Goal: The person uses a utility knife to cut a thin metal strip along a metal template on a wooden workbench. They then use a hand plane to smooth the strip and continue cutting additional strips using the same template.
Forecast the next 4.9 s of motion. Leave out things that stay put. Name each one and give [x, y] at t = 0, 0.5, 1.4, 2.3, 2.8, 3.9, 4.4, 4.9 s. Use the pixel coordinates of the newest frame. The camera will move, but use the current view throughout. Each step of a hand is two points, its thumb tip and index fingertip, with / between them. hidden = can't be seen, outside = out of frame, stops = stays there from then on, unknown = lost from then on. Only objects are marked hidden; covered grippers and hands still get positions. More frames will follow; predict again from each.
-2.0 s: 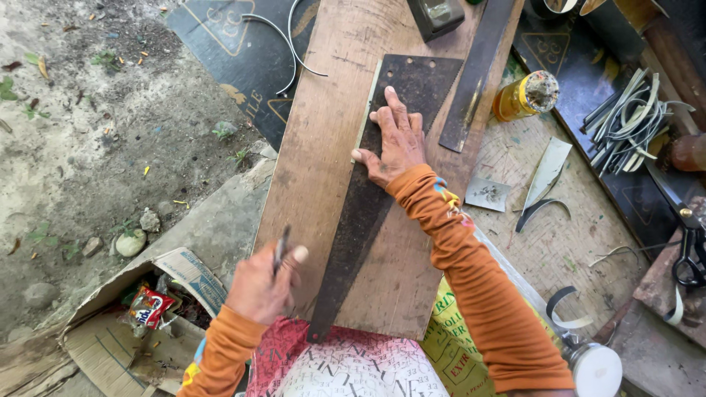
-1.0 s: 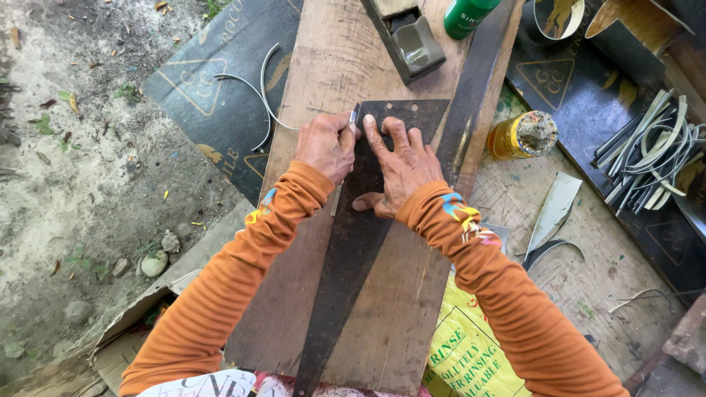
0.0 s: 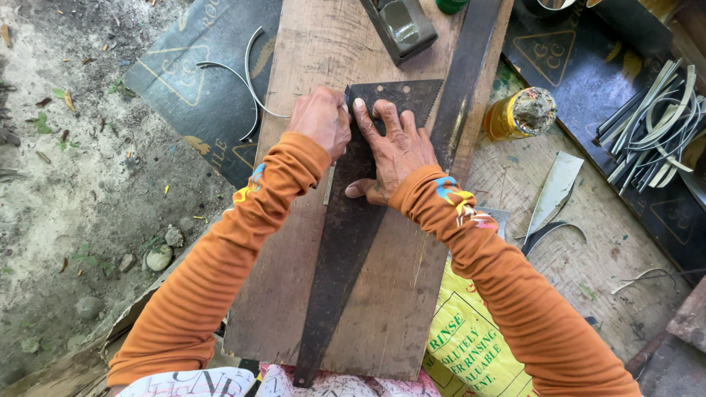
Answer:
left hand: [345, 107]/[344, 113] [348, 116]/[344, 112] [328, 217]/[329, 215] [337, 106]/[346, 124] [345, 112]/[341, 107] [318, 250]/[321, 235] [341, 109]/[350, 123] [345, 109]/[340, 106]

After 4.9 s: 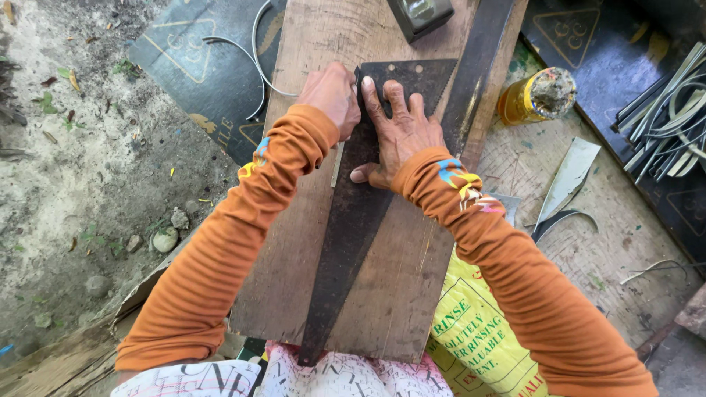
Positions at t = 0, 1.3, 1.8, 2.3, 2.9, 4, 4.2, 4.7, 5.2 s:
utility knife: [355, 86] hidden [327, 128] [357, 84] hidden [298, 26] [317, 15] [355, 81] [361, 73]
left hand: [353, 87]/[348, 84] [332, 208]/[334, 191] [324, 142]/[331, 147] [356, 85]/[357, 107] [360, 101]/[354, 98] [300, 38]/[320, 29] [317, 17]/[340, 40] [357, 81]/[358, 106] [361, 79]/[356, 81]
right hand: [361, 181]/[369, 78] [361, 176]/[376, 76] [362, 180]/[371, 78] [363, 173]/[371, 77] [365, 173]/[371, 79] [366, 167]/[374, 72] [363, 169]/[373, 71] [367, 168]/[374, 70] [369, 166]/[375, 69]

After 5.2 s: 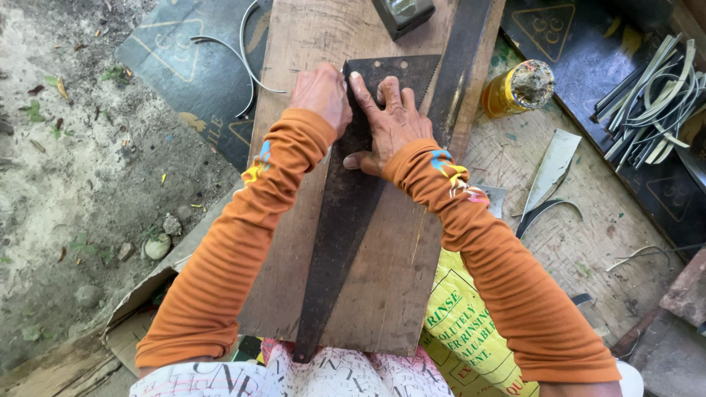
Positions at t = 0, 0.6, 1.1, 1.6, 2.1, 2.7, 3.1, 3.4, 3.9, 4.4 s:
utility knife: [343, 79] [295, 158] [292, 132] [238, 164] [206, 251] [303, 290] [304, 292] [294, 313] [281, 320] [281, 322]
dark tapered saw blade template: [354, 190] [348, 200] [349, 211] [349, 232] [349, 232] [349, 232] [371, 249] [325, 266] [297, 227] [307, 224]
wide pale metal strip: [345, 113] [345, 113] [345, 113] [345, 113] [345, 113] [345, 113] [345, 113] [345, 113] [345, 113] [365, 143]
thin curled metal strip: hidden [297, 104] [297, 104] [297, 104] [255, 51] [228, 109] stops
left hand: [343, 85]/[339, 87] [320, 160]/[292, 143] [302, 145]/[288, 121] [255, 159]/[237, 142] [225, 251]/[213, 236] [314, 298]/[323, 275] [318, 298]/[327, 281] [307, 314]/[312, 297] [289, 312]/[304, 304] [289, 311]/[311, 305]
right hand: [353, 169]/[355, 75] [351, 168]/[357, 71] [356, 172]/[372, 79] [341, 167]/[347, 113] [314, 80]/[299, 66] [396, 287]/[423, 244] [380, 275]/[400, 247] [323, 275]/[341, 254] [355, 219]/[361, 212] [351, 195]/[361, 182]

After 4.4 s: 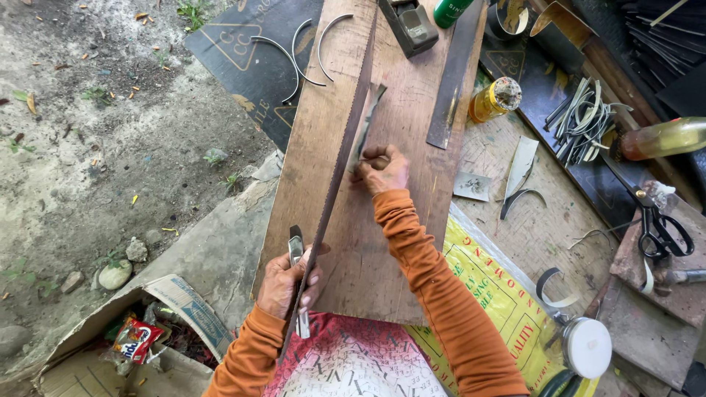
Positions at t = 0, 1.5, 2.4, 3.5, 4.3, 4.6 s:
utility knife: [298, 265] [290, 271] [286, 261] [280, 254] [281, 253] [293, 243]
dark tapered saw blade template: [343, 154] [364, 177] [351, 165] [347, 160] [347, 161] [356, 161]
left hand: [308, 251]/[324, 252] [309, 269]/[308, 260] [305, 259]/[302, 252] [299, 255]/[298, 250] [301, 252]/[297, 249] [313, 242]/[308, 243]
right hand: [359, 162]/[365, 153] [354, 146]/[359, 126] [362, 169]/[366, 137] [354, 172]/[361, 133] [358, 181]/[368, 139] [365, 172]/[371, 144]

